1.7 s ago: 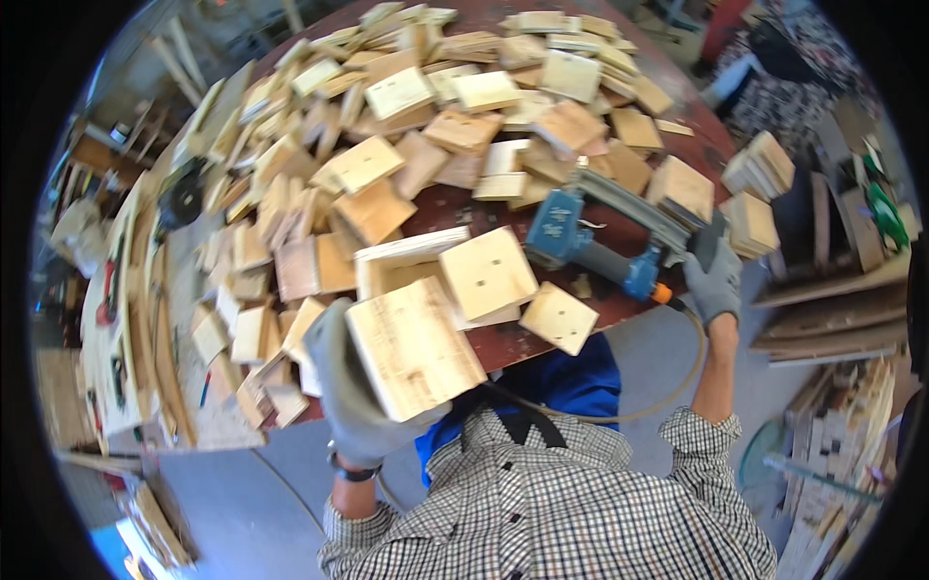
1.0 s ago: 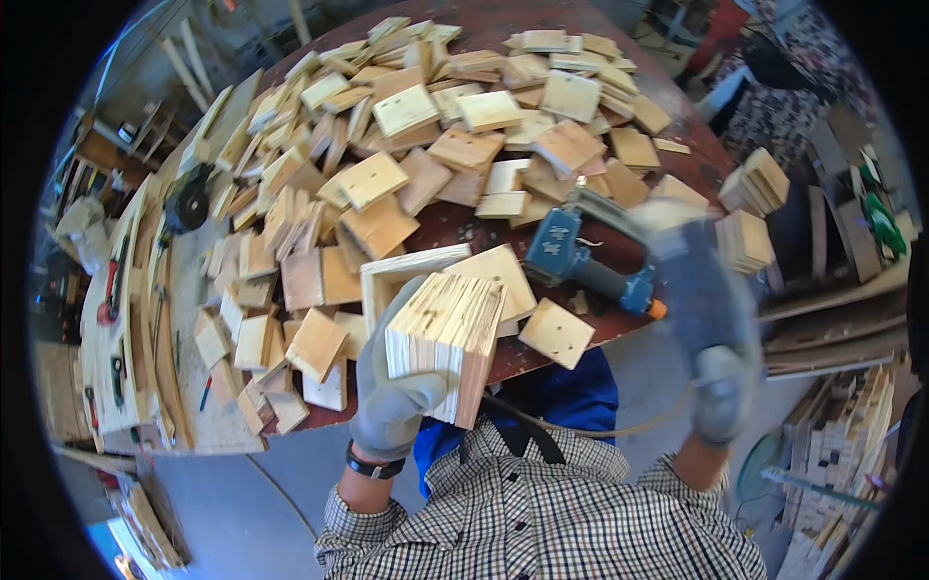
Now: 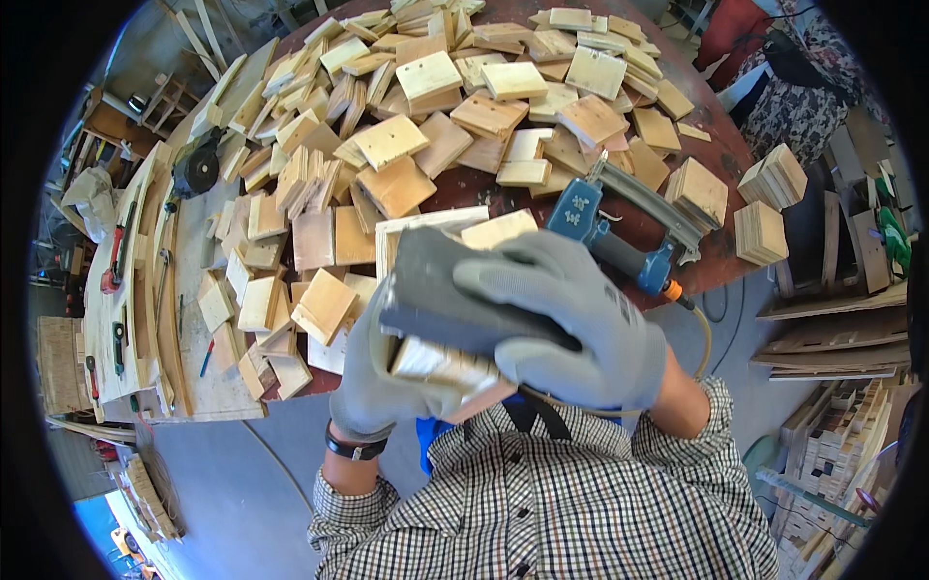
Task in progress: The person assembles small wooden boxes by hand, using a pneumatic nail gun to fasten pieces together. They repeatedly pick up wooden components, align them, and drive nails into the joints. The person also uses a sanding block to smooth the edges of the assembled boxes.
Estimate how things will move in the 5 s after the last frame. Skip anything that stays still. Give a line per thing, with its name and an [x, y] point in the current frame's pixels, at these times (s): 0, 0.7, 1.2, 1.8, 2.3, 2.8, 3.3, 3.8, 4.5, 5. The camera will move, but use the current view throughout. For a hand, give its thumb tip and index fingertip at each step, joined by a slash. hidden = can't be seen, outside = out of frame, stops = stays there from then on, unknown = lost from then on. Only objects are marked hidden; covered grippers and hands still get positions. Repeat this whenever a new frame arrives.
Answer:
layered plywood block: [453, 374] [434, 331] [442, 343] [422, 370] [428, 372] [433, 348] [435, 349] [423, 320] [410, 322] [354, 341]
dark gray sanding block: [464, 294] [468, 259] [460, 261] [431, 299] [450, 302] [462, 267] [475, 226] [470, 216] [470, 252] [438, 302]
left hand: [458, 407]/[428, 277] [431, 349]/[418, 260] [440, 373]/[409, 262] [423, 397]/[407, 265] [437, 394]/[405, 254] [448, 414]/[394, 248] [427, 444]/[384, 257] [411, 377]/[383, 249] [341, 331]/[382, 270] [400, 327]/[355, 292]
right hand: [512, 355]/[479, 264] [513, 297]/[473, 225] [489, 303]/[468, 235] [473, 351]/[445, 270] [499, 347]/[467, 267] [504, 349]/[474, 252] [521, 278]/[510, 192] [497, 258]/[491, 205] [503, 300]/[497, 225] [476, 365]/[468, 267]

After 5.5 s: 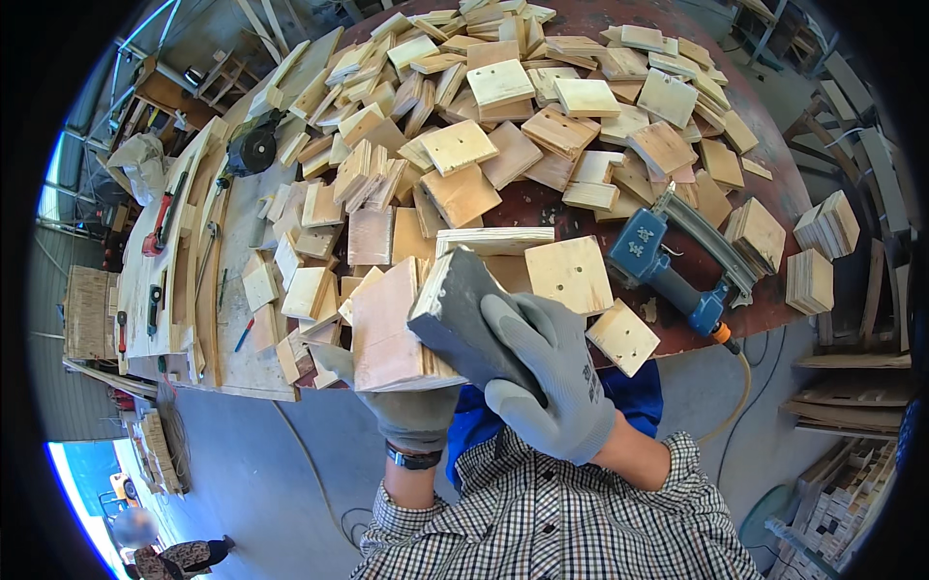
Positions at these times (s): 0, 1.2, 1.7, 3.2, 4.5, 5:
layered plywood block: [399, 331] [411, 367] [425, 306] [443, 330] [453, 324] [449, 288]
dark gray sanding block: [467, 319] [418, 326] [458, 246] [439, 254] [458, 224] [482, 210]
left hand: [353, 367]/[392, 306] [357, 332]/[398, 295] [352, 312]/[415, 264] [365, 332]/[417, 288] [440, 361]/[424, 299] [370, 296]/[438, 256]
right hand: [494, 391]/[498, 299] [470, 376]/[443, 282] [494, 322]/[491, 221] [491, 299]/[468, 207] [503, 296]/[487, 209] [505, 305]/[507, 215]

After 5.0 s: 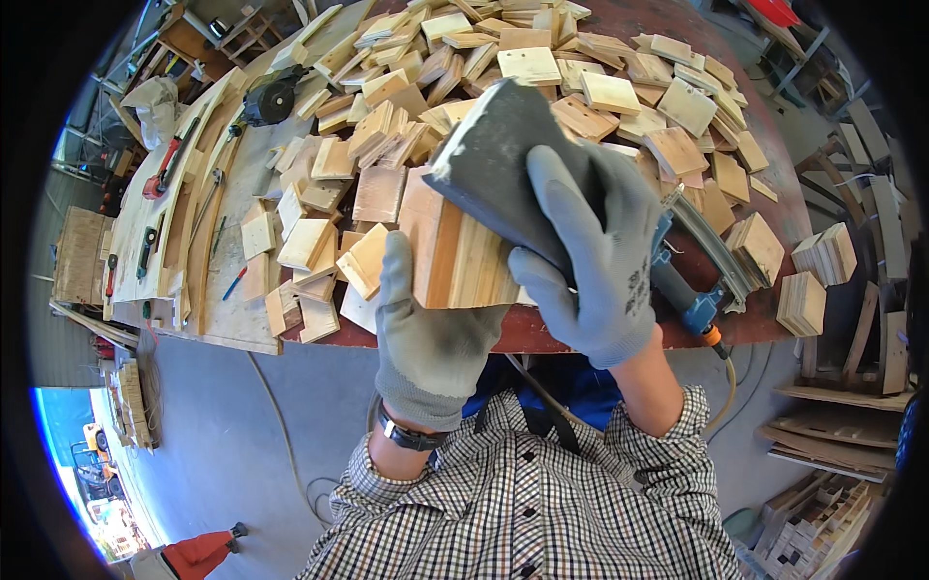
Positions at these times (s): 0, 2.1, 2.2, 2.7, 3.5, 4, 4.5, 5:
layered plywood block: [457, 246] [431, 250] [436, 253] [427, 259] [418, 270] [435, 253] [422, 290] [442, 319]
dark gray sanding block: [508, 167] [527, 137] [478, 157] [553, 106] [523, 132] [476, 140] [563, 172] [496, 200]
left hand: [377, 243]/[450, 215] [351, 261]/[436, 232] [357, 259]/[433, 223] [352, 272]/[423, 225] [354, 290]/[412, 242] [368, 266]/[425, 229] [350, 302]/[403, 259] [378, 317]/[412, 257]
right hand: [516, 264]/[532, 173] [536, 219]/[556, 120] [510, 236]/[531, 134] [527, 177]/[565, 96] [512, 207]/[539, 134] [479, 229]/[495, 156] [573, 256]/[586, 156] [521, 271]/[517, 170]

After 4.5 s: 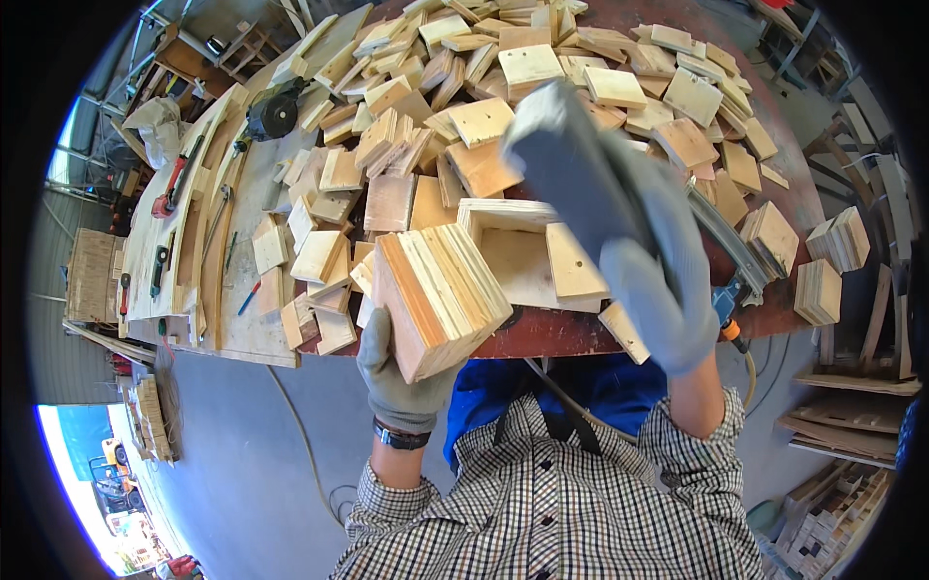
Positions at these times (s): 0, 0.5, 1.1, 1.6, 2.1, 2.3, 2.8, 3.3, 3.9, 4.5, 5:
layered plywood block: [437, 297] [458, 328] [441, 286] [421, 310] [344, 284] [410, 298] [535, 313] [832, 178] [802, 223] [797, 217] [791, 210]
dark gray sanding block: [573, 171] [507, 203] [586, 261] [504, 251] [785, 316] [775, 303] [778, 310] stops
left hand: [364, 313]/[416, 267] [393, 328]/[425, 264] [472, 320]/[371, 239] [430, 331]/[321, 274] [297, 319]/[283, 283] [348, 321]/[328, 255] [471, 326]/[443, 226] [500, 302]/[465, 211] [452, 298]/[468, 261] [464, 290]/[474, 248] [465, 294]/[478, 244]
right hand: [588, 258]/[596, 154] [536, 276]/[526, 172] [605, 326]/[605, 233] [532, 332]/[561, 228] [773, 333]/[800, 326] [758, 304]/[790, 302] [664, 380]/[723, 270] [785, 201]/[834, 159] [787, 206]/[794, 184] [751, 164]/[747, 152] [670, 169]/[694, 123]

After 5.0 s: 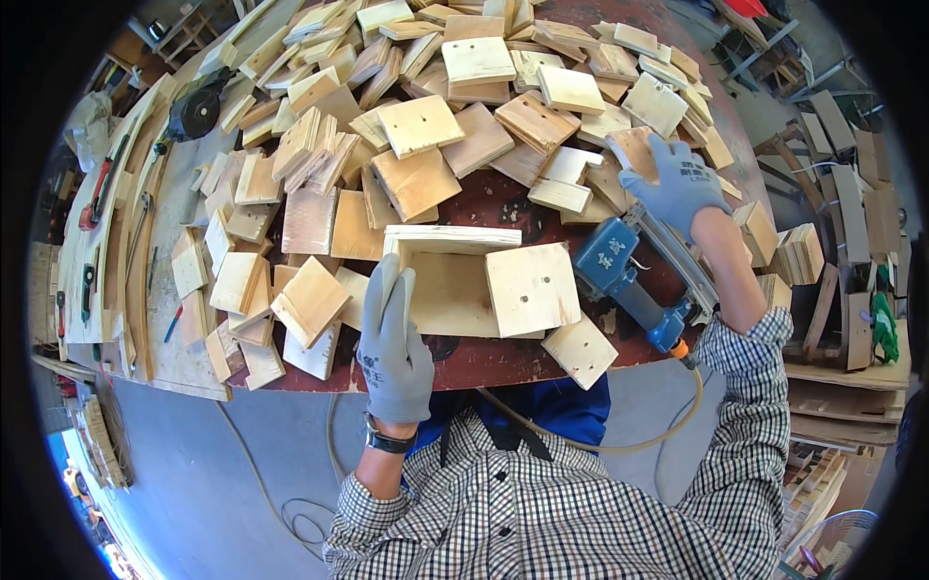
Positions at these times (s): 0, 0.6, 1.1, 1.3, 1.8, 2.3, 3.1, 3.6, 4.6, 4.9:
pale wood square with two dark holes: [533, 289] [524, 291] [530, 303] [514, 353] [483, 359] [478, 352] [467, 353] [467, 353] [477, 347] [433, 377]
orange-tan wood square: [417, 181] [417, 181] [417, 181] [417, 181] [417, 181] [417, 181] [417, 181] [424, 150] [469, 254] [465, 272]
light tan wood square: [309, 300] [309, 300] [309, 300] [309, 300] [309, 300] [304, 293] [323, 285] [328, 285] [320, 285] [320, 285]
left hand: [397, 325]/[408, 272] [421, 334]/[402, 278] [376, 345]/[341, 300] [333, 340]/[287, 294] [338, 318]/[308, 270] [327, 320]/[276, 281] [353, 307]/[302, 269] [358, 306]/[307, 267] [483, 389]/[486, 355] [443, 413]/[439, 389]
right hand: [621, 180]/[651, 132] [539, 329]/[530, 233] [549, 341]/[544, 249] [533, 384]/[516, 303] [494, 391]/[475, 323] [489, 383]/[469, 325] [413, 196]/[444, 166] [422, 176]/[441, 149] [506, 284]/[487, 253] [507, 310]/[515, 258]

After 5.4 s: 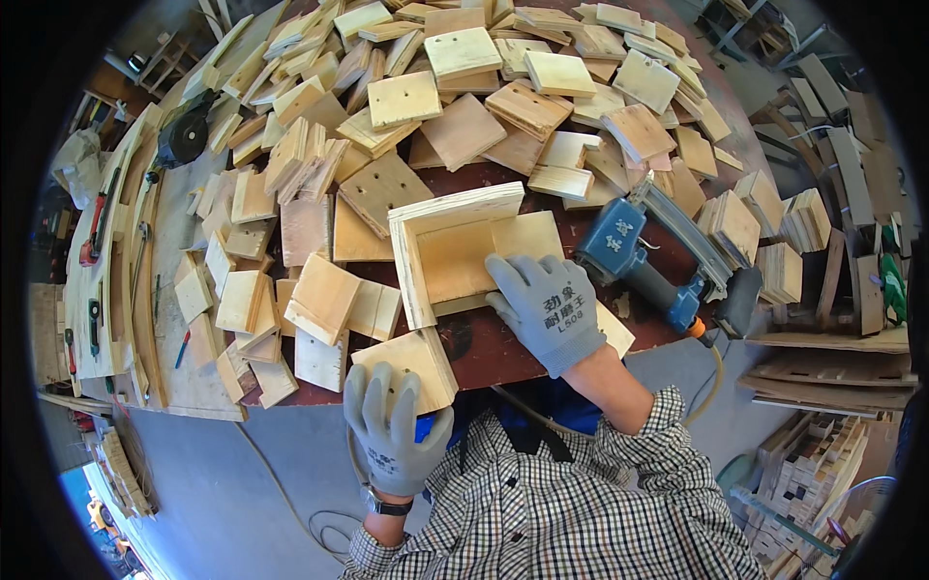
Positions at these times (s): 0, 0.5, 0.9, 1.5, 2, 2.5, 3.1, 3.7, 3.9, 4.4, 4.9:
pale wood square with two dark holes: [406, 373] [414, 376] [449, 383] [449, 383] [449, 383] [449, 383] [449, 383] [449, 383] [449, 383] [449, 383] hidden
pinkish-brown wood square: [639, 132] [639, 132] [623, 126] [577, 222] [473, 268] [455, 257] stops
left hand: [435, 411]/[410, 381] [422, 390]/[385, 343] [448, 334]/[399, 270] [451, 337]/[397, 273] [437, 334]/[410, 270] [439, 333]/[408, 269] [424, 331]/[400, 273] [423, 332]/[394, 275] [429, 328]/[401, 270] [426, 331]/[398, 274] [430, 329]/[407, 270]
right hand: [495, 298]/[497, 262] [666, 156]/[675, 135] [623, 155]/[645, 111] [667, 237]/[539, 211] [453, 323]/[504, 232] [480, 302]/[494, 243] [483, 301]/[500, 274] [594, 160]/[616, 129] [643, 103]/[657, 64] [592, 126]/[590, 90] [643, 111]/[634, 98]

